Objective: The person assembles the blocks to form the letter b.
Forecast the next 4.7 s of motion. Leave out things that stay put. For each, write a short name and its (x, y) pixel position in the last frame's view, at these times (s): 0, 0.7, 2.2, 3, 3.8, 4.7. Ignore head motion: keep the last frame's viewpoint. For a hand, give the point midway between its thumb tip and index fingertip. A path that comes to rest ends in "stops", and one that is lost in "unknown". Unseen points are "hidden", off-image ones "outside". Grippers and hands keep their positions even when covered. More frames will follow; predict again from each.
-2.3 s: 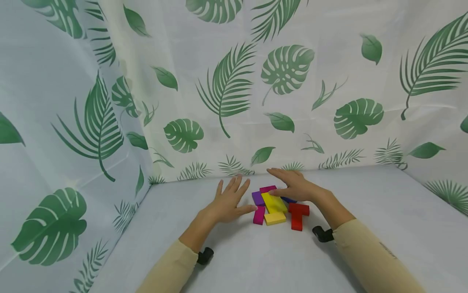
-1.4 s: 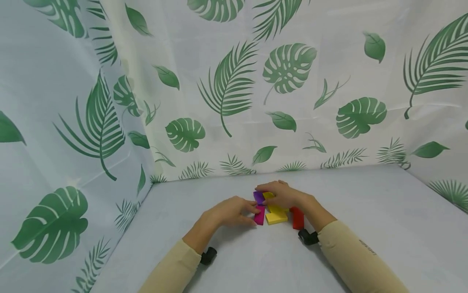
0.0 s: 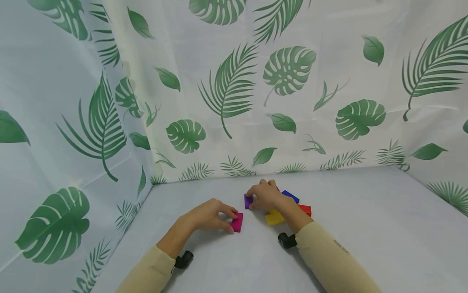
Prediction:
magenta block: (238, 222) (237, 225) (237, 234) (237, 236) stops
purple block: (249, 201) (248, 202) (241, 213) (239, 217) stops
left hand: (244, 225) (245, 226) (244, 235) stops
right hand: (255, 202) (256, 203) (248, 212) (246, 215) stops

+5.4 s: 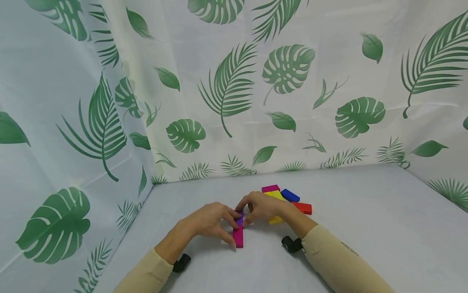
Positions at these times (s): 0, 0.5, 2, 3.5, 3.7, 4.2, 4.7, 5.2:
right hand: (246, 217) (246, 217) (259, 193) (278, 200) (278, 201) (278, 204) stops

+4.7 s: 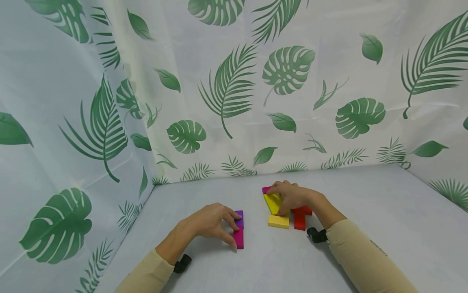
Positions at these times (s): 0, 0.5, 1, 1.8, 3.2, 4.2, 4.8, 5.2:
bright yellow block: (272, 203) (271, 204) (271, 203) (263, 194) (242, 195) (240, 198) stops
right hand: (279, 206) (280, 207) (278, 205) (269, 195) (249, 194) (247, 199) stops

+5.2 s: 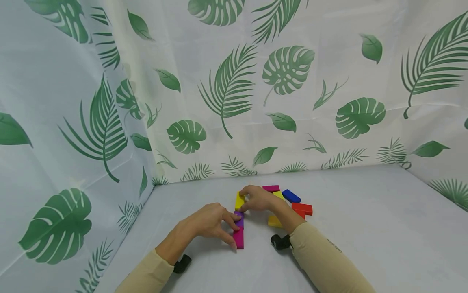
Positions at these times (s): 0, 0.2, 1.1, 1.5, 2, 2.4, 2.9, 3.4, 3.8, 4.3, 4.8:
magenta block: (239, 239) (239, 239) (239, 241) (240, 243) (241, 244) (240, 247) stops
left hand: (246, 238) (247, 238) (247, 241) (247, 242) (248, 243) (248, 247) stops
right hand: (247, 202) (247, 201) (246, 203) (247, 204) (246, 204) (246, 207) (246, 206) (248, 195) (258, 194) (267, 189) (277, 193)

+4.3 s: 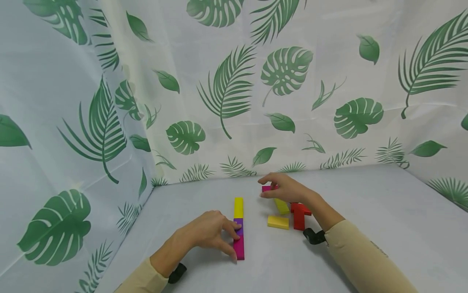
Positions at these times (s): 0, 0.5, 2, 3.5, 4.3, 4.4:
lime-yellow block: (282, 206) (282, 206) (279, 203) (275, 199) (263, 189) (263, 188)
right hand: (267, 190) (277, 193) (285, 205) (281, 201) (269, 190) (268, 189)

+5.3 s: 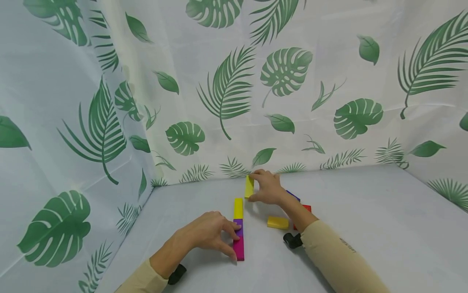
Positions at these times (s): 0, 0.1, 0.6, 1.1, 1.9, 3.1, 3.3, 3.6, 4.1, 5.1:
lime-yellow block: (249, 187) (248, 188) (244, 188) (241, 189) stops
right hand: (255, 188) (254, 187) (250, 188) (246, 190) stops

